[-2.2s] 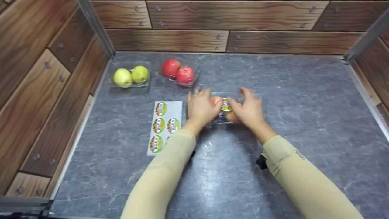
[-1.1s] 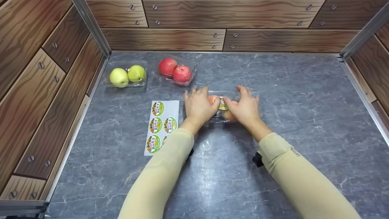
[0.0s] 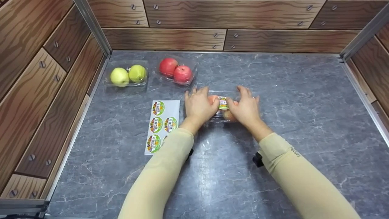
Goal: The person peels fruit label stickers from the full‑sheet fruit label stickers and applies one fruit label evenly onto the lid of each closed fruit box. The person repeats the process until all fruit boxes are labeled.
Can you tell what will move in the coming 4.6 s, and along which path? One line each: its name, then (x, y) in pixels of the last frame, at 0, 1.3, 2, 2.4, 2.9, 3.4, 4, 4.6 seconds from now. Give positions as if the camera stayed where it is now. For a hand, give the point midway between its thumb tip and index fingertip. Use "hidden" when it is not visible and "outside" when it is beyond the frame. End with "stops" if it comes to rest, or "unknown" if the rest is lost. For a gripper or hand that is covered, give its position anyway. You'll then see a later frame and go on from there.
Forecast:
left hand: (217, 96) (218, 97) (218, 98) (218, 98) (217, 98) (216, 97) (216, 108) (216, 110)
right hand: (238, 96) (236, 98) (236, 98) (237, 98) (239, 98) (239, 98) (241, 110) (242, 112)

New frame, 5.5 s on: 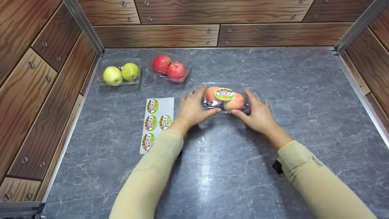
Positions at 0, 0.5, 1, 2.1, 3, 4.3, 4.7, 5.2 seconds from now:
clear plastic box of peaches: (226, 98) (233, 95) (241, 92) (255, 81) (262, 73) (267, 72) stops
round colorful fruit label sticker: (224, 94) (232, 90) (240, 87) (254, 76) (264, 68) (268, 66) stops
left hand: (218, 101) (225, 96) (233, 93) (246, 82) (253, 77) (258, 75) (247, 70) (197, 61)
right hand: (244, 104) (252, 100) (259, 96) (272, 85) (281, 78) (286, 77) (288, 72) (259, 65)

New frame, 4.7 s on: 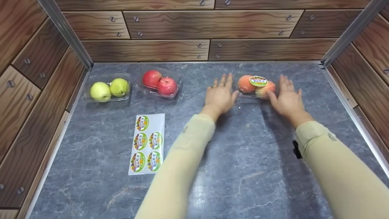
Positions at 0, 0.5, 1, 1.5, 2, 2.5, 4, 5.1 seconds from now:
clear plastic box of red apples: (160, 83) (160, 83) (160, 83) (160, 83) (159, 84) (163, 86) (191, 95) (196, 100)
left hand: (238, 86) (187, 77) (153, 82) (149, 87) (152, 88) (158, 92) (185, 108) (190, 115)
right hand: (278, 87) (250, 80) (211, 85) (181, 93) (176, 99) (183, 100) (214, 108) (220, 114)

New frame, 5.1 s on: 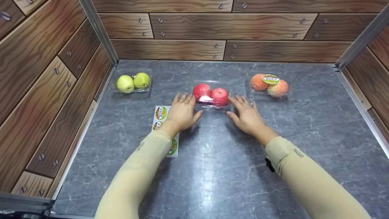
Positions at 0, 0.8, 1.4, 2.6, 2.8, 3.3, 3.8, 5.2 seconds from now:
clear plastic box of red apples: (211, 94) (212, 94) (212, 96) (220, 108) (220, 109) (222, 111) stops
left hand: (204, 107) (207, 97) (207, 101) (214, 113) (215, 114) (216, 117) (218, 118) (170, 109)
right hand: (233, 108) (228, 98) (229, 102) (237, 115) (238, 116) (240, 118) (242, 120) (198, 130)

